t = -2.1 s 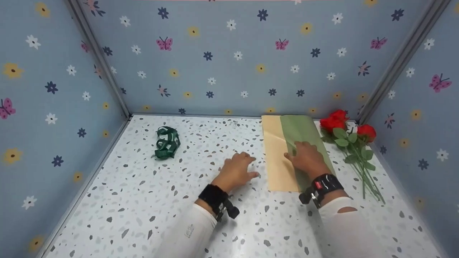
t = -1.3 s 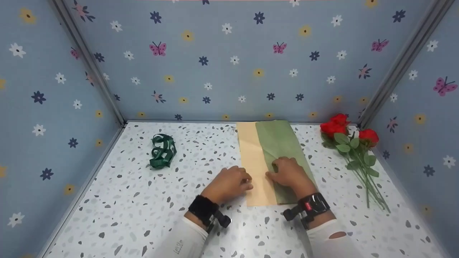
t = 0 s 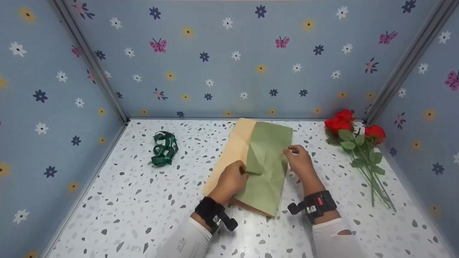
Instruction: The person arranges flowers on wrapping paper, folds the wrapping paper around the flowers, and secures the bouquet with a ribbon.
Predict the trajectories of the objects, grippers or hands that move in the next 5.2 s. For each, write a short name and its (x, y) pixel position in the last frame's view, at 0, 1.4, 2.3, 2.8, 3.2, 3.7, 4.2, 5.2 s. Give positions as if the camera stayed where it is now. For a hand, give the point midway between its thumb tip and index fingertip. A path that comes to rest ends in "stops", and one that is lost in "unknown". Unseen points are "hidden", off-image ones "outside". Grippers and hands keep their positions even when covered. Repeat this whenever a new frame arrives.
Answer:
green and tan wrapping paper: (254, 166) (231, 131) (248, 164) (254, 172) (256, 175) (259, 179) stops
left hand: (241, 169) (188, 134) (223, 171) (228, 175) (227, 181) stops
right hand: (281, 145) (283, 136) (297, 167) (298, 165) (302, 172) (298, 169) (299, 168) (369, 171)

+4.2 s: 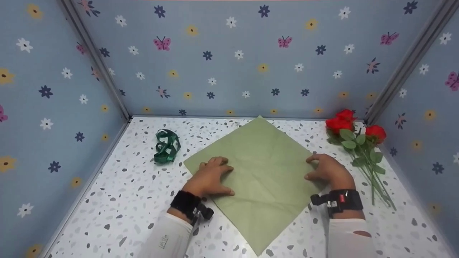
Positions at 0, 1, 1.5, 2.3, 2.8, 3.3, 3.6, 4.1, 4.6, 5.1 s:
red rose with leafy stem: (359, 148) (359, 148) (361, 147) (341, 123) (267, 144) (249, 149) (250, 150) (243, 152) stops
right hand: (300, 166) (369, 171) (374, 172) (327, 140) (262, 153) (244, 160) (248, 160) (243, 164) (244, 164) (285, 149)

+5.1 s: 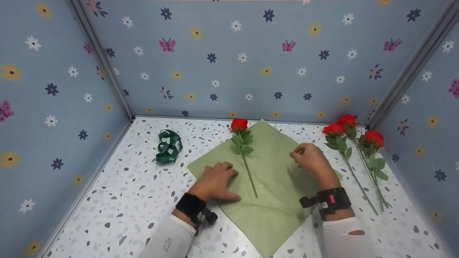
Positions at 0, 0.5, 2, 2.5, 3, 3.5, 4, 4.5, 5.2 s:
red rose with leafy stem: (362, 154) (362, 154) hidden (370, 145) (354, 119) (279, 136) (257, 151) stops
right hand: (286, 152) (338, 156) unknown

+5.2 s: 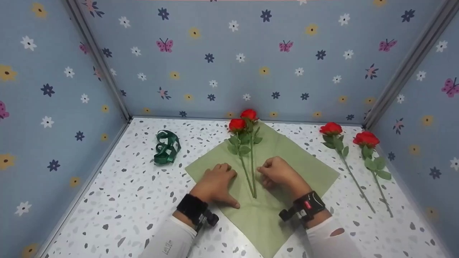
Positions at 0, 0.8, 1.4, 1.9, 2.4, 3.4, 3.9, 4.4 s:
red rose with leafy stem: (345, 163) (345, 163) (345, 162) (347, 162) (326, 139) (259, 150) (260, 151) (266, 153)
right hand: (255, 168) (335, 157) (348, 177) (346, 173) (315, 147) (254, 156) (254, 162) (271, 158)

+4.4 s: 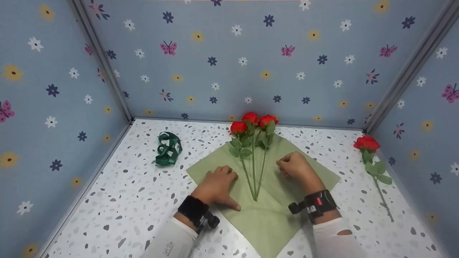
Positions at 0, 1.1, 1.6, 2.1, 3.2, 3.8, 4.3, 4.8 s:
red rose with leafy stem: (375, 176) (375, 176) (375, 176) (375, 176) (262, 150) stops
left hand: (234, 189) (234, 189) (234, 188) (234, 189) (234, 188) (234, 189) (233, 190) (229, 200)
right hand: (273, 161) (373, 185) (373, 192) (369, 187) (254, 154) (268, 159) (305, 170) (305, 170)

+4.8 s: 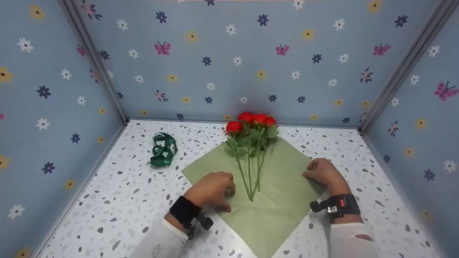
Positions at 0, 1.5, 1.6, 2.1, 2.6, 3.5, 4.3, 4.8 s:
left hand: (225, 200) (220, 197) (220, 195) (218, 192) (218, 191) (218, 197) (208, 194) (208, 193)
right hand: (300, 170) (287, 171) (286, 175) (283, 190) (281, 188) (263, 190) (223, 197) (223, 198)

